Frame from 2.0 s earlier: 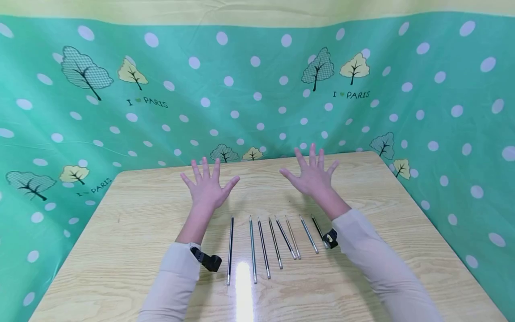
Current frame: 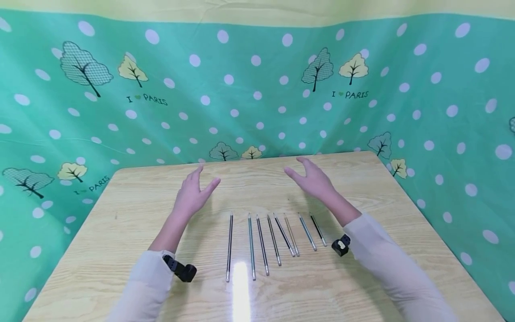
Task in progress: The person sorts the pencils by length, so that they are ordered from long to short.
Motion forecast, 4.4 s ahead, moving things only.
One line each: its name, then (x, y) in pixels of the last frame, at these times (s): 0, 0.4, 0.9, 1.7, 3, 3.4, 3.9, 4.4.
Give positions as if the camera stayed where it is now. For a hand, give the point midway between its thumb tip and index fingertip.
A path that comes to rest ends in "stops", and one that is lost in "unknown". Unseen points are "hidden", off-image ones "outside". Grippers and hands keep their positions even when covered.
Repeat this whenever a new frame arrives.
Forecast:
left hand: (205, 173) (207, 183) (213, 196) (223, 218) (227, 223) stops
right hand: (290, 162) (288, 171) (280, 184) (263, 206) (248, 224) (246, 224) (245, 226) (245, 228)

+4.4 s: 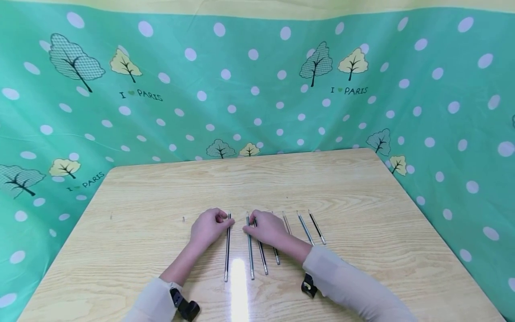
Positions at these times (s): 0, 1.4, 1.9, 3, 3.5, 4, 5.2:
long dark blue striped pencil: (228, 246) (219, 244) (218, 243) (221, 232) (224, 227) (228, 222) (230, 221)
long teal striped pencil: (250, 246) (254, 243) (254, 241) (254, 233) (253, 222) (254, 217) (249, 219)
left hand: (226, 221) (222, 220) (221, 217) (217, 208) (220, 204) (222, 201) (224, 196)
right hand: (244, 227) (246, 232) (246, 228) (246, 218) (245, 208) (247, 203) (243, 205)

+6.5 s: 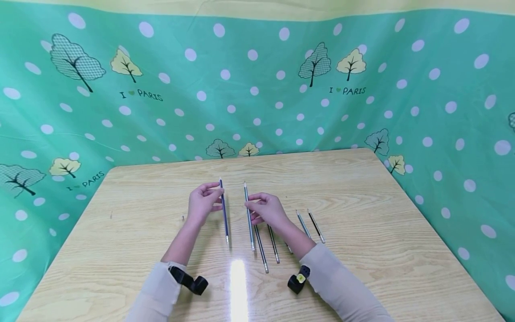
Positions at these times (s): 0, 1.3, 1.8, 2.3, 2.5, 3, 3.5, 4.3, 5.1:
long dark blue striped pencil: (224, 210) (227, 190) (227, 193) (227, 197) stops
long teal striped pencil: (249, 216) (252, 216) (252, 215) (256, 214) (257, 215) (259, 213) (261, 206) (258, 199) (253, 194)
left hand: (217, 187) (220, 169) (220, 174) (221, 179) (221, 180) (223, 181) stops
right hand: (243, 203) (246, 202) (247, 202) (250, 201) (251, 201) (252, 200) (255, 194) (252, 184) (247, 181)

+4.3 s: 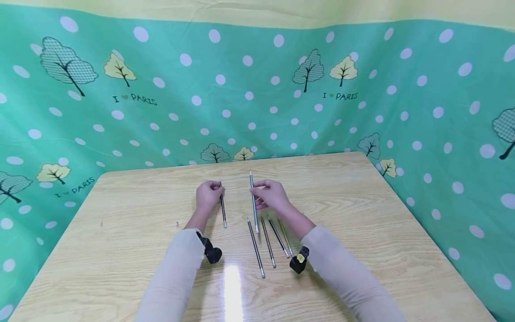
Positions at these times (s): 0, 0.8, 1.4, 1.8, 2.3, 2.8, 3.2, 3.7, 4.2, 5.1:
long teal striped pencil: (254, 203) (249, 198) (244, 196) (240, 197) (236, 198) (235, 200) (232, 200) stops
right hand: (248, 188) (243, 185) (238, 184) (233, 184) (230, 186) (230, 187) (226, 187) stops

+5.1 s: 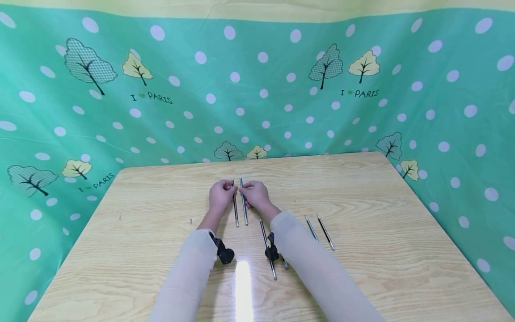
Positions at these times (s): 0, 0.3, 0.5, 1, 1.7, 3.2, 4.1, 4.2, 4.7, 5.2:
left hand: (231, 186) (231, 186) (231, 186) (231, 185) (231, 185) (231, 185) (231, 186) (231, 186) (233, 189) (241, 198)
right hand: (238, 189) (237, 188) (237, 188) (236, 189) (237, 190) (243, 188) (249, 184) (250, 185) (255, 188) (260, 193)

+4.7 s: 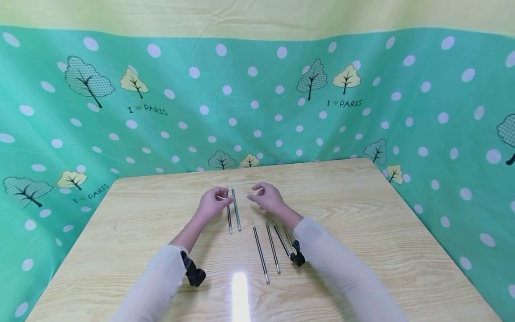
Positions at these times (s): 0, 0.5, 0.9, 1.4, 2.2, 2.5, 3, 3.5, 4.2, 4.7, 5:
medium dark striped pencil: (261, 254) (261, 254) (261, 254) (261, 254) (261, 254) (261, 254) (260, 253) (259, 253) (250, 255) (249, 255) (247, 251)
left hand: (227, 195) (234, 204) (236, 210) (241, 221) (252, 241) (255, 244) (254, 240) (252, 239) (249, 239) (249, 239) (247, 234)
right hand: (247, 193) (252, 198) (258, 203) (263, 213) (266, 231) (265, 232) (265, 235) (264, 235) (265, 238) stops

